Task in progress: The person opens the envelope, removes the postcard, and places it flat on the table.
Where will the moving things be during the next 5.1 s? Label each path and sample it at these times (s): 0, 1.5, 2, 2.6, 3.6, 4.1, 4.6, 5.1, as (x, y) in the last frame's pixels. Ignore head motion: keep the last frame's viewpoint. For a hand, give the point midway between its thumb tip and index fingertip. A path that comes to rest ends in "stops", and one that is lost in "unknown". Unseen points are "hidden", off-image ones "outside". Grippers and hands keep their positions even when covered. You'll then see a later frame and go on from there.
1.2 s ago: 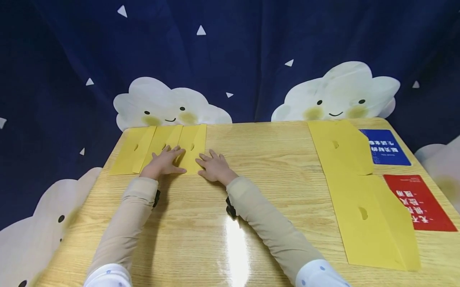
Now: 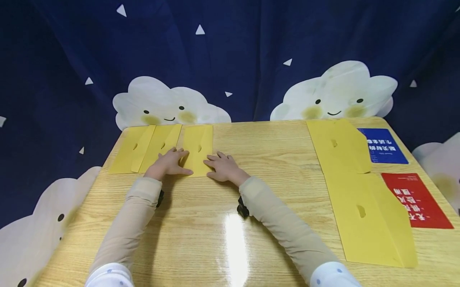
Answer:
yellow envelope: (197, 150) (204, 158) (208, 160) (214, 164) (225, 169) (230, 172) (235, 175) (238, 177)
left hand: (192, 161) (196, 171) (200, 175) (205, 177) (216, 184) unknown

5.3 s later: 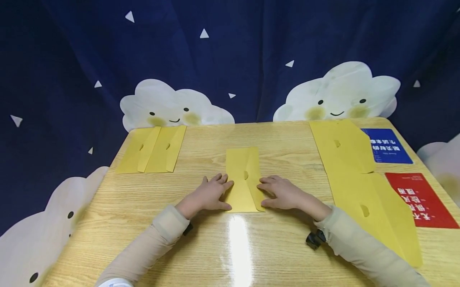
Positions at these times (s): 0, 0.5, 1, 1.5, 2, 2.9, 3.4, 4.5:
yellow envelope: (244, 178) (249, 181) (255, 187) stops

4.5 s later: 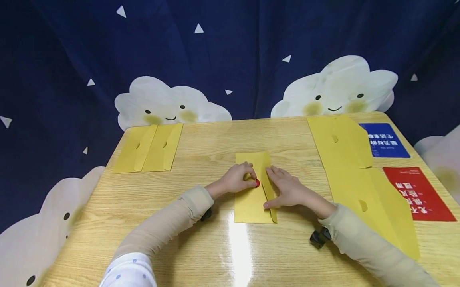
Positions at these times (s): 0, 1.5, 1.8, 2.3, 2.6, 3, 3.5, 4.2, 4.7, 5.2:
red postcard with white characters: (257, 183) (257, 183) (257, 183) (257, 183) (257, 183) (257, 183) (257, 183) (269, 188) (269, 188) (272, 190)
left hand: (258, 182) (258, 182) (259, 182) (264, 173) (266, 176) stops
right hand: (268, 186) (279, 190) stops

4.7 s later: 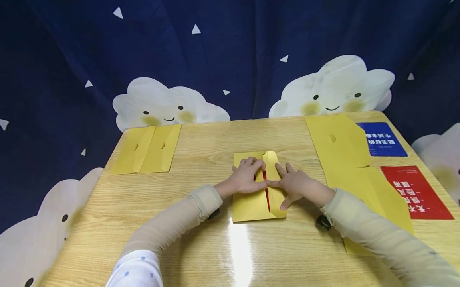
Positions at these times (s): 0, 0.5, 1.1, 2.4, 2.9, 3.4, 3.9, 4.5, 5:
red postcard with white characters: (266, 187) (269, 189) (272, 189) (277, 188) (279, 184) (280, 183) (282, 180) (290, 176) (299, 173)
right hand: (275, 195) (275, 194) (272, 187) (280, 184) (283, 180) (283, 178) (289, 174) (298, 169) (307, 167)

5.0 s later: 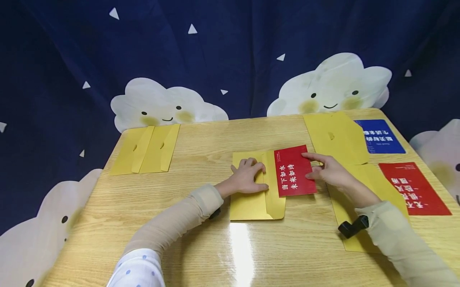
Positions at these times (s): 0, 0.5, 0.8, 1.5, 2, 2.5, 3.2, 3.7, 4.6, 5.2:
yellow envelope: (254, 185) (256, 185) (255, 184) (255, 184) (255, 180) (255, 172) (254, 161) (254, 154) (251, 146) (249, 142)
red postcard with white characters: (295, 171) (301, 169) (303, 167) (310, 167) (308, 165) (301, 158) (297, 147) (295, 141) (291, 138) (290, 140)
left hand: (268, 179) (267, 180) (265, 179) (253, 201) (253, 199) (253, 191) unknown
right hand: (305, 165) (311, 163) (314, 161) (321, 162) (320, 160) (313, 153) (309, 142) (306, 136) (302, 135) (305, 137)

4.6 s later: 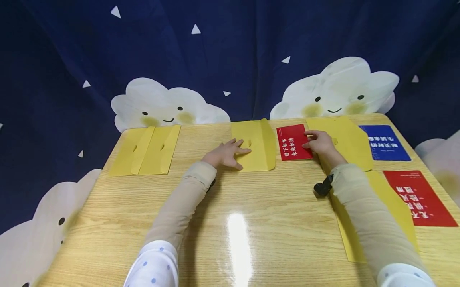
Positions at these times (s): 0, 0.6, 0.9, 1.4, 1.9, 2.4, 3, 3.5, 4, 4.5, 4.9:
right hand: (305, 139) (309, 141) (309, 148) (306, 160) (296, 183) (273, 189) (235, 182) (209, 170) (190, 165) (174, 170) unknown

